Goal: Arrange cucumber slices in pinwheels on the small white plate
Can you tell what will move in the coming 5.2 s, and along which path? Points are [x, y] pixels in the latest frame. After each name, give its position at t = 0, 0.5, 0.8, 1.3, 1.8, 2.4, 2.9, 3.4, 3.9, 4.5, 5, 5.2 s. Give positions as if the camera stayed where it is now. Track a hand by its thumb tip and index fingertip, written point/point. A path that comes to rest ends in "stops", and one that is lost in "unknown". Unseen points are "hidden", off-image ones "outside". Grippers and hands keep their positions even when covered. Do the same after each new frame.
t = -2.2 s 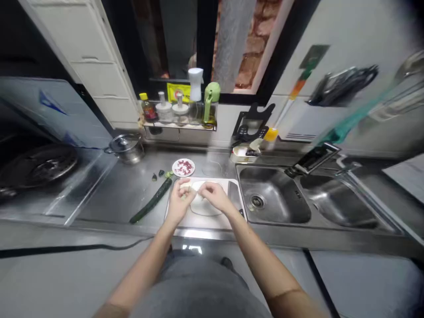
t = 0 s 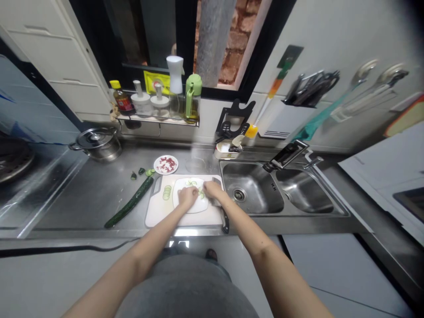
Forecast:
left hand: [196, 192]/[198, 192] [196, 191]/[198, 193] [196, 192]/[198, 192] [197, 192]/[198, 191] [197, 196]/[201, 194] [198, 196]/[201, 195] [197, 197]/[201, 195] [197, 197]/[201, 195] [196, 201]/[201, 198] [162, 198]/[159, 195] [165, 197]/[164, 195] [165, 196]/[165, 195]
right hand: [205, 188]/[205, 189] [205, 189]/[205, 188] [205, 189]/[206, 188] [206, 188]/[206, 187] [209, 191]/[211, 191] [208, 192]/[209, 192] [208, 192]/[209, 192] [209, 191]/[210, 192] [211, 192]/[210, 191] [207, 201]/[205, 201] [206, 204]/[204, 204] [206, 205]/[204, 205]

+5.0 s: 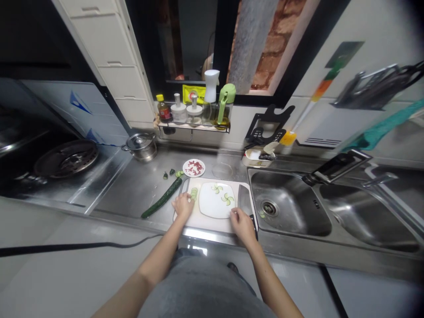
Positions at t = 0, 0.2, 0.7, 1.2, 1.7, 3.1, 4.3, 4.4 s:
thin cucumber slice: [193, 197] [193, 195] [204, 194] [212, 195] [216, 194] [218, 195] [215, 212] [215, 212]
left hand: [192, 199]/[190, 198] [191, 199]/[192, 198] [202, 193]/[200, 191] [212, 196]/[210, 193] [210, 193]/[212, 197] [218, 196]/[212, 184] [213, 207]/[216, 204] [213, 207]/[216, 204]
right hand: [233, 213]/[231, 212] [233, 213]/[230, 213] [227, 205]/[224, 203] [215, 194]/[213, 195] [221, 190]/[219, 193] [223, 197]/[221, 201] [221, 210]/[220, 212] [221, 210]/[220, 212]

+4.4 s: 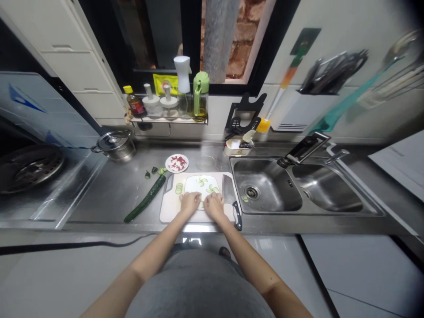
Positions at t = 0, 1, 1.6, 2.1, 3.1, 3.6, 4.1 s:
thin cucumber slice: hidden hidden hidden hidden [179, 189] [178, 190] [185, 182]
left hand: [199, 199]/[202, 196] [199, 200]/[200, 197] [199, 200]/[200, 197] [198, 200]/[200, 197] [178, 191]/[173, 189] [178, 190]/[176, 190] [183, 181]/[181, 181]
right hand: [207, 200]/[206, 202] [204, 203]/[202, 204] [204, 205]/[201, 202] [202, 204]/[199, 202] [219, 201]/[214, 200] [217, 205]/[213, 205] [215, 196]/[211, 195]

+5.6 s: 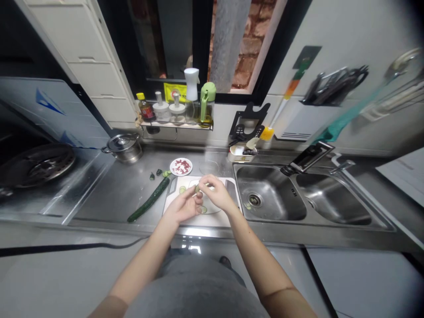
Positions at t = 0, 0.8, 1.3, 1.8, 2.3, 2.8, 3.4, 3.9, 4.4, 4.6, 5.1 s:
thin cucumber slice: [197, 189] [192, 186] [192, 187] [198, 185] [202, 200] [203, 206] stops
left hand: [196, 186]/[198, 190] [197, 189]/[189, 176] [196, 189]/[190, 179] [197, 191]/[194, 185] [199, 202]/[199, 200] [200, 206]/[201, 206] [199, 208]/[202, 208] stops
right hand: [200, 184]/[201, 189] [200, 185]/[202, 190] [200, 186]/[201, 190] [203, 186]/[204, 188] [207, 197]/[206, 199] [208, 201]/[207, 203] [209, 202]/[208, 204] [210, 204]/[209, 206] stops

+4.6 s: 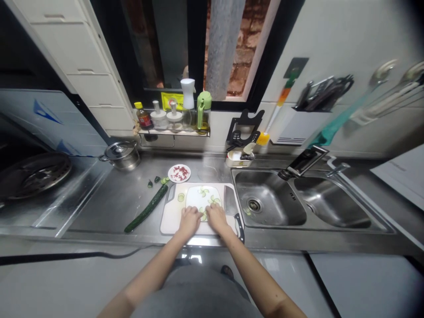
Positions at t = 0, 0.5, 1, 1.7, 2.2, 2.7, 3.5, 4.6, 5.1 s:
thin cucumber slice: [181, 198] [181, 198] [181, 198] [181, 198] [180, 197] [183, 195] [192, 188] stops
left hand: [199, 218]/[203, 216] [199, 216]/[204, 215] [199, 217]/[204, 215] [179, 203]/[180, 199] [180, 198]/[177, 197] [184, 192]/[181, 192] [194, 191]/[190, 186] [193, 187]/[191, 185] [192, 186]/[190, 183]
right hand: [209, 211]/[207, 212] [208, 213]/[206, 214] [208, 213]/[205, 212] [214, 208]/[211, 209] [215, 209]/[211, 210] [215, 205]/[211, 206] [195, 188]/[194, 192] stops

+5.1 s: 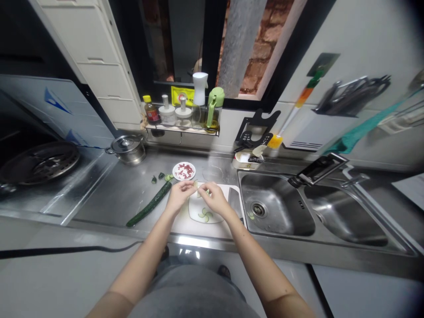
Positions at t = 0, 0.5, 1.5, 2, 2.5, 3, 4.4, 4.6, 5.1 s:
thin cucumber slice: [197, 188] [198, 188] [197, 198] stops
left hand: [198, 188]/[195, 184] [199, 188]/[195, 184] [193, 196]/[195, 194] [193, 197]/[195, 196] [195, 196]/[195, 196] [194, 197]/[195, 196] [184, 196]/[182, 193] [183, 196]/[182, 193] [186, 194]/[184, 192]
right hand: [200, 189]/[199, 194] [200, 189]/[200, 194] [201, 199]/[199, 202] [200, 200]/[199, 201] [199, 202]/[197, 201] [199, 202]/[197, 201] [211, 204]/[208, 205] [210, 204]/[207, 205] [211, 202]/[208, 200]

